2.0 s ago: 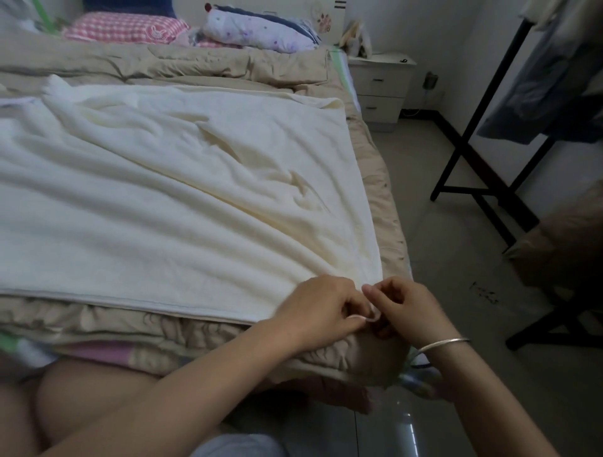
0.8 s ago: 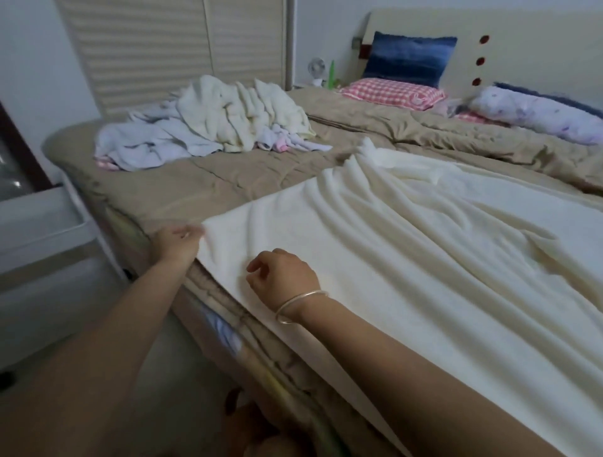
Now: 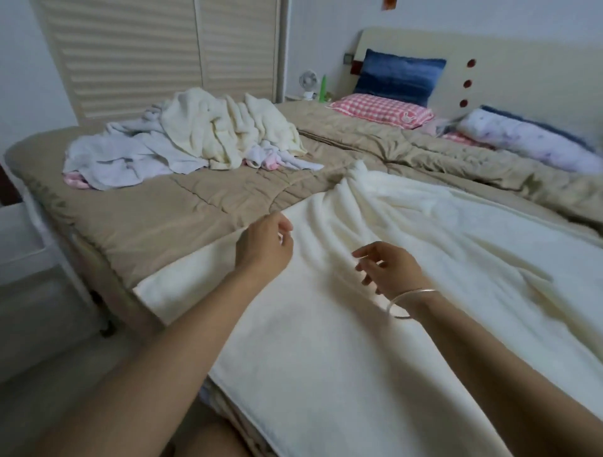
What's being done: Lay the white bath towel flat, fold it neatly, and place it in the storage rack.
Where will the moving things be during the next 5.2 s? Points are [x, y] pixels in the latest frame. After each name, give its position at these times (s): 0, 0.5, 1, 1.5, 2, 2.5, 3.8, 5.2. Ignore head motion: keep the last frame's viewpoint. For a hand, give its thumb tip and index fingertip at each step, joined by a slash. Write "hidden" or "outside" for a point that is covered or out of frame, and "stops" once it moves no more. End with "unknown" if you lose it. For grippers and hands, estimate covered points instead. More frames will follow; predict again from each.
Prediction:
white bath towel: [424, 302] [457, 317] [473, 313] [475, 318] [539, 345] [581, 376] outside [494, 270]
left hand: [284, 232]/[288, 228] [490, 274]/[491, 268] [577, 289]/[574, 266] outside outside outside unknown
right hand: [367, 262]/[353, 258] [584, 302]/[590, 328] outside outside outside outside outside outside

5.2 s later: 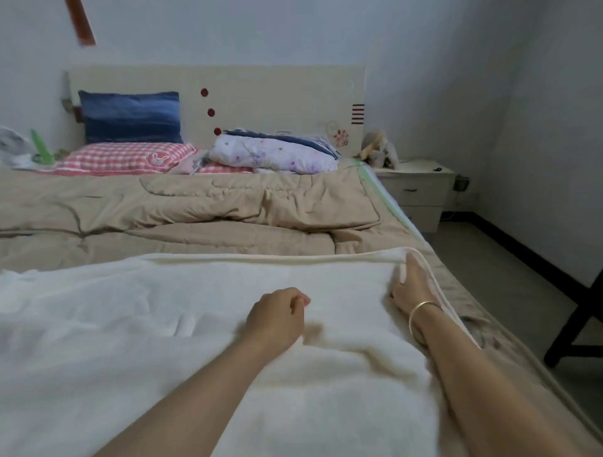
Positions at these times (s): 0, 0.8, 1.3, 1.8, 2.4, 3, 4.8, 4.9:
white bath towel: [198, 386] [272, 365] [292, 360] [284, 350] [288, 345] [305, 357] [136, 438] [124, 430]
left hand: [298, 297]/[310, 302] [322, 253]/[328, 259] [302, 263]/[296, 265] [295, 289]/[295, 285] [315, 268]/[309, 260] [339, 287]/[330, 256] [210, 333]/[204, 300] [212, 334]/[205, 301]
right hand: [396, 278]/[406, 256] [349, 291]/[352, 302] [396, 275]/[402, 274] [405, 264]/[395, 265] [416, 250]/[420, 246] [386, 256]/[395, 237] [314, 286]/[323, 262] [303, 271]/[311, 248]

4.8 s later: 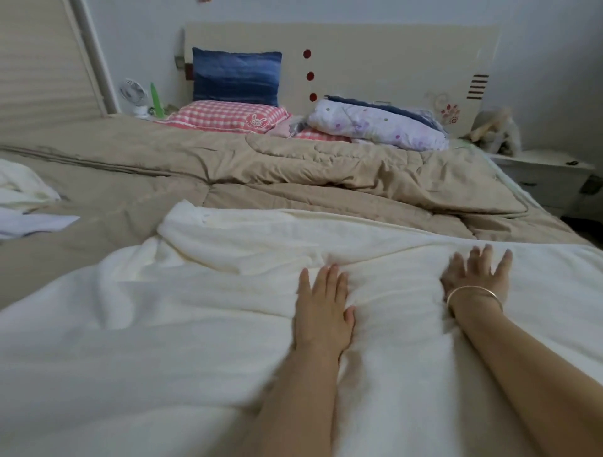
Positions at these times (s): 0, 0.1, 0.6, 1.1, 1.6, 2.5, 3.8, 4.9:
white bath towel: [273, 377] [270, 367] [273, 355] [276, 344] [245, 331] [264, 320] [256, 314] [221, 446]
right hand: [458, 271]/[467, 248] [449, 253]/[457, 229] unknown

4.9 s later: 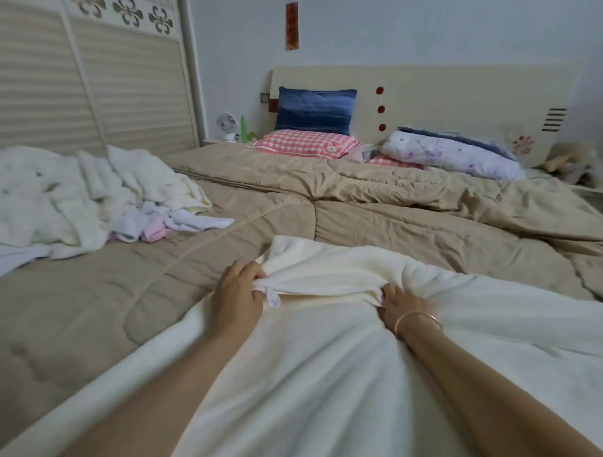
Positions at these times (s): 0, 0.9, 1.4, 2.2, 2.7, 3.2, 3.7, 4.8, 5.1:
white bath towel: [377, 386] outside outside outside outside outside outside outside outside
left hand: [254, 297]/[262, 285] [118, 366]/[144, 337] outside outside [66, 409]/[87, 377] [182, 299]/[164, 310] [130, 352]/[104, 373] outside outside
right hand: [378, 299]/[382, 289] outside unknown

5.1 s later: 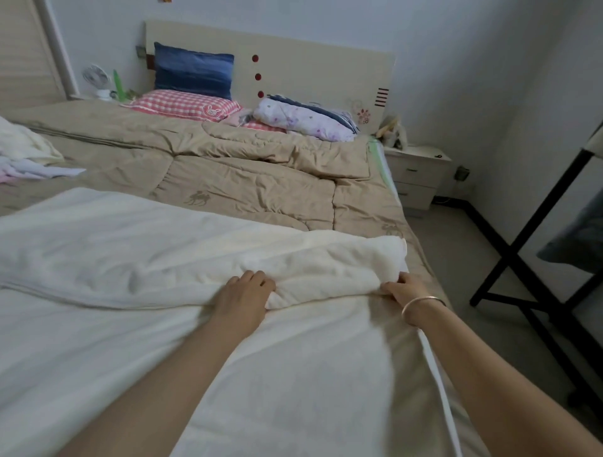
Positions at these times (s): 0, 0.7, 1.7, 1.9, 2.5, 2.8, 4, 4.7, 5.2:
white bath towel: [188, 311] [189, 298] [201, 331] [214, 328] [204, 325] [206, 334] [192, 360] [205, 335] [218, 272]
left hand: [258, 308]/[269, 292] [297, 292]/[287, 300] [367, 349]/[370, 346] [389, 354]/[394, 345] [383, 350]/[389, 339] [395, 375]/[402, 364] [72, 414]/[98, 414] outside [95, 206]/[92, 197]
right hand: [382, 288]/[386, 286] [405, 293]/[410, 308] [379, 262]/[384, 258] [414, 241]/[423, 231] [417, 321]/[420, 325] [436, 363]/[453, 353] outside [250, 373]/[250, 372] [323, 236]/[322, 234]

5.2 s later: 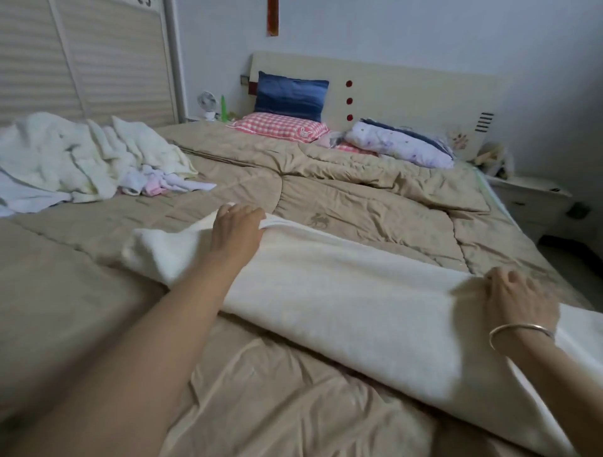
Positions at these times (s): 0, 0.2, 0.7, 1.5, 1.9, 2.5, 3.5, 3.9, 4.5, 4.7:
white bath towel: [367, 306] [361, 303] [366, 302] [348, 290] [323, 292] [316, 304] [343, 318] [360, 321] [304, 302] [259, 292]
left hand: [263, 227]/[260, 218] [232, 258]/[221, 236] [203, 222]/[200, 201] [190, 241]/[169, 242] [98, 254]/[61, 236] [349, 322]/[341, 294] [431, 301]/[429, 294] [439, 301]/[439, 289] [295, 246]/[311, 255] [215, 259]/[232, 276]
right hand: [502, 285]/[495, 281] [458, 314]/[463, 319] [314, 296]/[309, 275] [254, 283]/[271, 263] [210, 324]/[189, 290] [412, 357]/[420, 345] [555, 353]/[580, 353] outside/[574, 379] [366, 246]/[356, 248] [280, 275]/[283, 275]

